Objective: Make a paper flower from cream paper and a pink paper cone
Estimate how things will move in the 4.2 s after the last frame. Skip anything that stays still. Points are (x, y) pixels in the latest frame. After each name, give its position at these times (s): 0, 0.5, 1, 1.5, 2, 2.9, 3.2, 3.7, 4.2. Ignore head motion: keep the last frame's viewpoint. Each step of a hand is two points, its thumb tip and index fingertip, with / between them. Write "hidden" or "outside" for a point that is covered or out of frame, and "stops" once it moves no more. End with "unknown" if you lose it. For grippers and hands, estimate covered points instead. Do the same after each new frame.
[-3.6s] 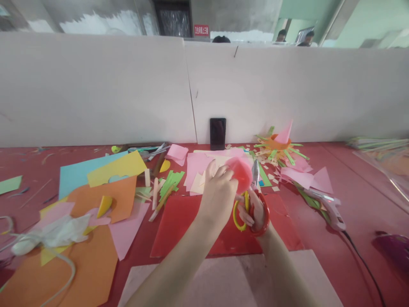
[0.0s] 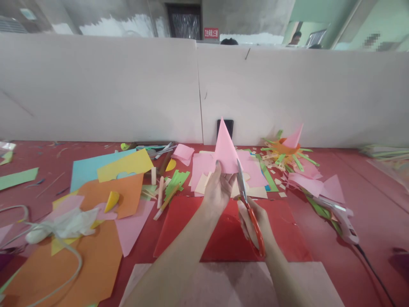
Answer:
pink paper cone: (226, 153) (212, 146) (222, 151) (223, 154) (227, 155) (217, 144) (210, 139) (228, 150) (229, 151)
scissors with red and yellow handles: (245, 198) (239, 202) (244, 201) (243, 202) (244, 201) (238, 205) (239, 203) (244, 200) (243, 199)
left hand: (221, 161)/(227, 158) (207, 156)/(211, 151) (214, 161)/(218, 157) (216, 164)/(221, 160) (221, 162)/(230, 165) (215, 159)/(219, 157) (208, 155)/(208, 150) (222, 162)/(227, 160) (223, 163)/(227, 161)
right hand: (239, 202)/(234, 201) (233, 210)/(230, 202) (241, 207)/(231, 202) (241, 206)/(232, 203) (239, 205)/(234, 204) (231, 212)/(230, 200) (232, 213)/(230, 202) (238, 205)/(233, 200) (238, 205)/(234, 201)

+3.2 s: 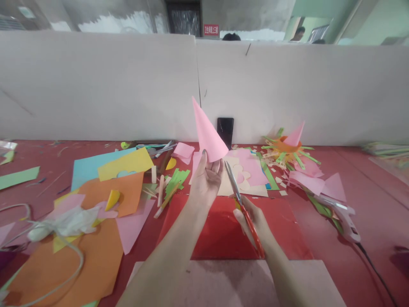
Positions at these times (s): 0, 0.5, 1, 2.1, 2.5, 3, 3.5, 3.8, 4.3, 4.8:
pink paper cone: (210, 137) (228, 148) (228, 149) (220, 142) (230, 148) (230, 148) (219, 141) (227, 146) (228, 147) (229, 149)
left hand: (207, 153)/(207, 148) (222, 160)/(226, 158) (222, 161)/(226, 159) (216, 156)/(218, 154) (225, 162)/(228, 161) (227, 162)/(227, 161) (215, 155)/(216, 153) (221, 159)/(223, 158) (223, 161)/(223, 162) (226, 160)/(228, 161)
right hand: (231, 211)/(230, 200) (238, 203)/(233, 198) (237, 203)/(234, 199) (233, 209)/(231, 198) (238, 203)/(235, 196) (235, 205)/(234, 199) (232, 210)/(232, 199) (239, 204)/(234, 197) stops

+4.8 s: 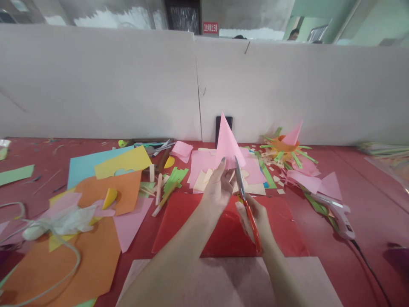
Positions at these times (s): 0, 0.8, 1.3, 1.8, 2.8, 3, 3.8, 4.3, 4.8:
pink paper cone: (228, 148) (224, 144) (224, 146) (225, 148) (222, 142) (226, 146) (226, 145) (227, 149) (219, 143)
left hand: (225, 159)/(227, 160) (216, 156)/(219, 156) (218, 159)/(221, 157) (224, 159)/(225, 161) (216, 157)/(218, 155) (221, 160)/(223, 159) (221, 159)/(222, 160) (228, 160)/(228, 162) (218, 157)/(219, 155)

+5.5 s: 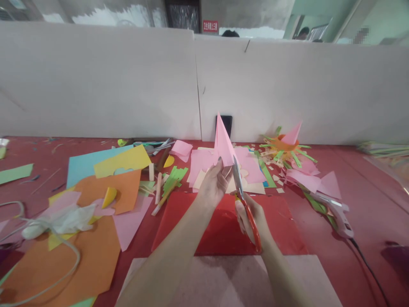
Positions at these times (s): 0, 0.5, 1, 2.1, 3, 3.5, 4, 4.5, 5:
left hand: (223, 160)/(225, 154) (223, 159)/(225, 158) (225, 159)/(227, 160) (220, 158)/(222, 159) (221, 157)/(227, 160) (219, 156)/(221, 156) (216, 155)/(219, 153) (220, 157)/(222, 157) (220, 157)/(222, 157)
right hand: (236, 200)/(231, 196) (235, 201)/(232, 199) (231, 204)/(231, 197) (237, 202)/(230, 197) (231, 204)/(231, 198) stops

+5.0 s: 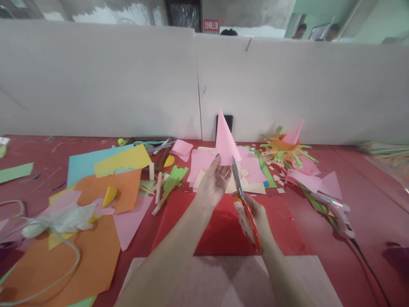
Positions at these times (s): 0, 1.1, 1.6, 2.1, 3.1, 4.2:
pink paper cone: (226, 144) (226, 143) (226, 143) (234, 144) (226, 142) (230, 144)
left hand: (220, 156)/(222, 156) (217, 155)/(220, 156) (217, 157)/(219, 158) (218, 156)/(230, 163) (221, 158)/(223, 157) (227, 161)/(225, 162)

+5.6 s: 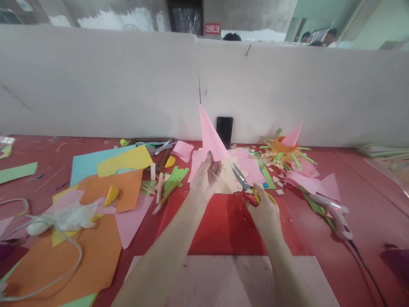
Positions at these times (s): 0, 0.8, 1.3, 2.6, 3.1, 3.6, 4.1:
pink paper cone: (212, 140) (215, 176) (227, 183) (232, 184) (230, 186) (232, 184) (230, 181)
scissors with red and yellow handles: (249, 188) (267, 187) stops
left hand: (210, 155)/(210, 151) (210, 187)/(209, 187) (218, 193)/(218, 192) (234, 207)/(234, 205) (234, 205)/(234, 205) (233, 204)/(235, 203) (231, 201)/(233, 198)
right hand: (247, 197)/(253, 184) (274, 189)/(272, 186) (237, 186)/(229, 178) (235, 189)/(233, 186) (232, 191)/(230, 189) (233, 190)/(232, 189) (230, 196)/(233, 181)

